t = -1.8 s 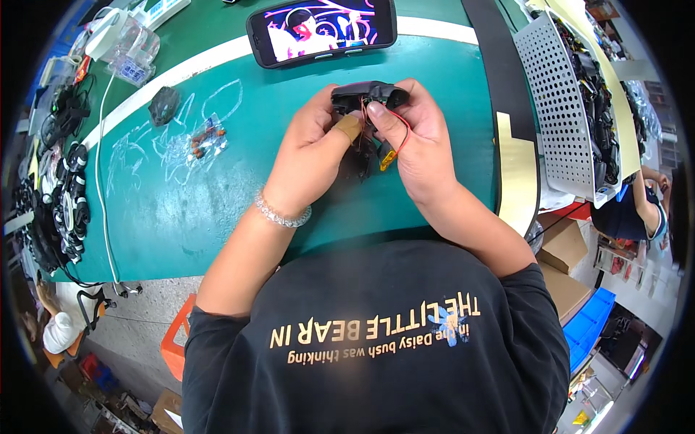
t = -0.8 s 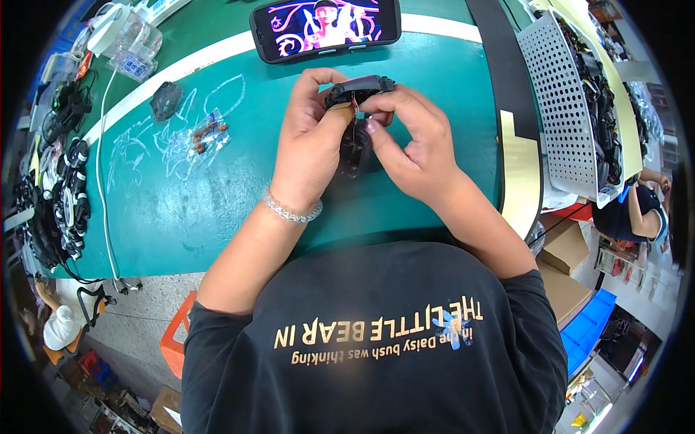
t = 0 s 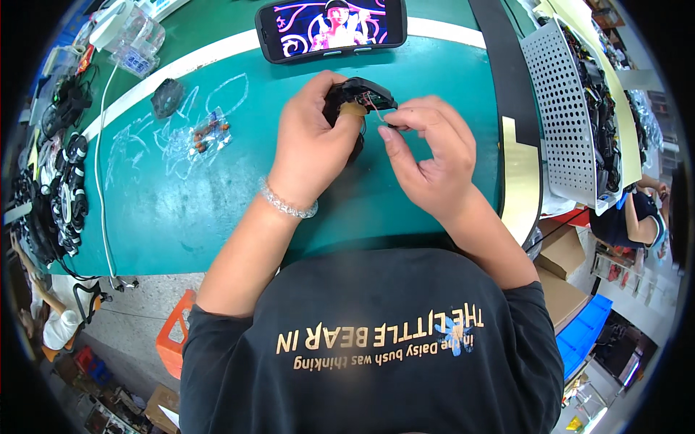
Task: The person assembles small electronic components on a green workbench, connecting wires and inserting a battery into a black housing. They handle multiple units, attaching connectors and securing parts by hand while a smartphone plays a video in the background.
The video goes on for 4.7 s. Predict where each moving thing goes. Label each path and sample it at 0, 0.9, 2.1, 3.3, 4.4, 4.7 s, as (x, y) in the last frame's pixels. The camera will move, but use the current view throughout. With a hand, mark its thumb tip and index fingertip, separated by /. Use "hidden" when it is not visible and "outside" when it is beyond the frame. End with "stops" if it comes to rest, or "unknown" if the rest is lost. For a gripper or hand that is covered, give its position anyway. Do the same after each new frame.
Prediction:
black plastic housing assembly: (356, 98) (380, 108) (398, 119) (382, 118) stops
left hand: (355, 105)/(358, 95) (369, 113)/(366, 101) (378, 125)/(376, 114) (373, 126)/(369, 108) (371, 116)/(369, 98) (370, 117)/(366, 102)
right hand: (387, 129)/(393, 121) (396, 109)/(403, 103) (397, 112)/(396, 107) (392, 121)/(399, 110) (382, 112)/(392, 97) (381, 113)/(392, 103)

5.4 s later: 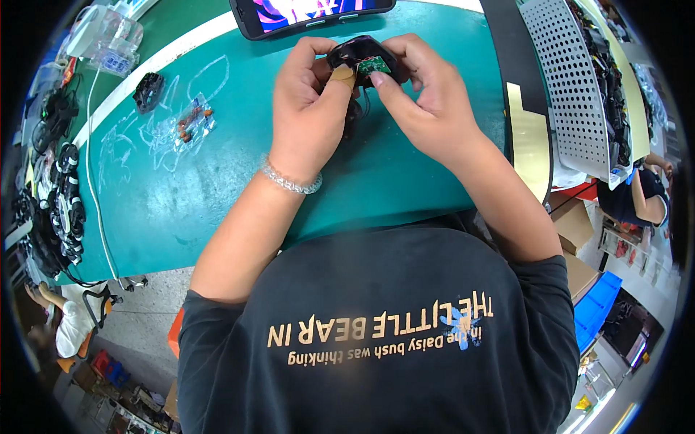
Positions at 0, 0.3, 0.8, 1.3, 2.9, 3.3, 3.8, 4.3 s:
black plastic housing assembly: (361, 61) (368, 54) (357, 93) (360, 64) (367, 89) (365, 83) (363, 76) (365, 77)
small battery with yellow tape and wires: hidden (373, 87) hidden hidden (412, 124) (408, 116) (401, 105) (402, 101)
left hand: (348, 66)/(343, 50) (355, 68)/(340, 41) (380, 96)/(371, 93) (366, 54)/(389, 65) (373, 92)/(372, 76) (374, 75)/(374, 74) (368, 70)/(366, 71) (363, 72)/(361, 72)
right hand: (374, 80)/(377, 59) (386, 59)/(382, 37) (381, 77)/(357, 54) (375, 62)/(377, 51) (408, 60)/(394, 74) (394, 65)/(395, 64) (384, 66)/(404, 61) (379, 64)/(391, 62)

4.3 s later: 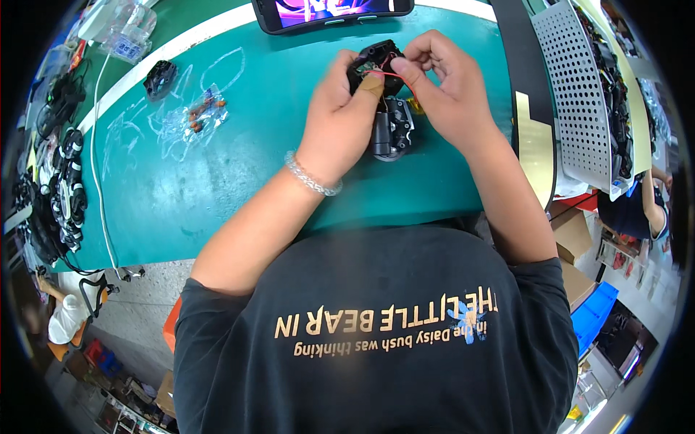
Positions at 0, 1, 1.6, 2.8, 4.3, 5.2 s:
black plastic housing assembly: (380, 78) (373, 76) (382, 84) (382, 87) (365, 56) (358, 54)
small battery with yellow tape and wires: (416, 104) (442, 85) (440, 102) (430, 90) (415, 27) hidden
left hand: (379, 73)/(377, 74) (369, 69)/(374, 58) (384, 79)/(381, 65) (390, 82)/(391, 65) (360, 62)/(360, 39) (359, 47)/(358, 34)
right hand: (395, 66)/(407, 65) (431, 96)/(437, 79) (448, 101)/(439, 88) (413, 95)/(410, 68) (391, 19)/(388, 18) (384, 16)/(388, 18)

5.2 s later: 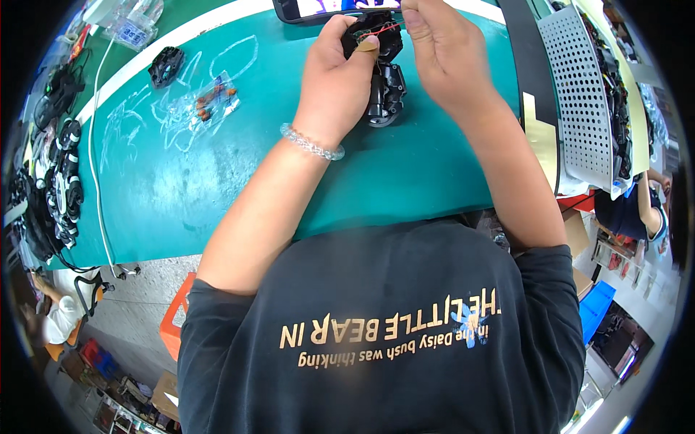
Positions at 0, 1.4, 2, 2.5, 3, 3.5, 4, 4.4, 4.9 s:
black plastic housing assembly: (376, 48) (377, 48) (380, 49) (373, 56) (380, 75) (381, 77) (382, 79) (386, 79) (380, 76)
small battery with yellow tape and wires: hidden hidden (415, 13) (399, 29) (397, 49) (394, 51) (384, 54) (381, 45) (373, 44)
left hand: (378, 40)/(376, 28) (376, 39)/(374, 33) (380, 48)/(376, 35) (376, 46)/(379, 33) (389, 67)/(394, 52) (388, 71)/(393, 48) (391, 75)/(396, 58) (394, 75)/(402, 61) (372, 66)/(383, 58)
right hand: (408, 11)/(410, 13) (409, 41)/(387, 22) (401, 6)/outside (386, 29)/(392, 22) (396, 55)/(405, 49) (394, 56)/(401, 51) (397, 64)/(398, 55) (404, 50)/(409, 44) (396, 39)/(399, 36)

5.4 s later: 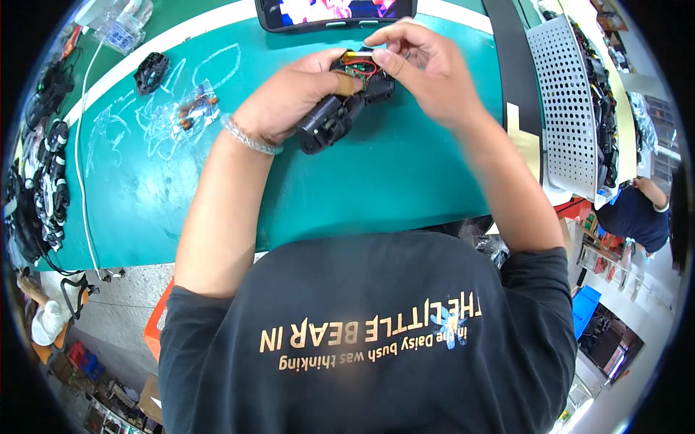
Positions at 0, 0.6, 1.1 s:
black plastic housing assembly: (358, 85) (358, 86) (432, 114)
left hand: (368, 78)/(373, 69) (360, 87)/(367, 71) (422, 115)/(427, 92)
right hand: (380, 48)/(374, 49) (379, 59)/(380, 74) (451, 96)/(446, 96)

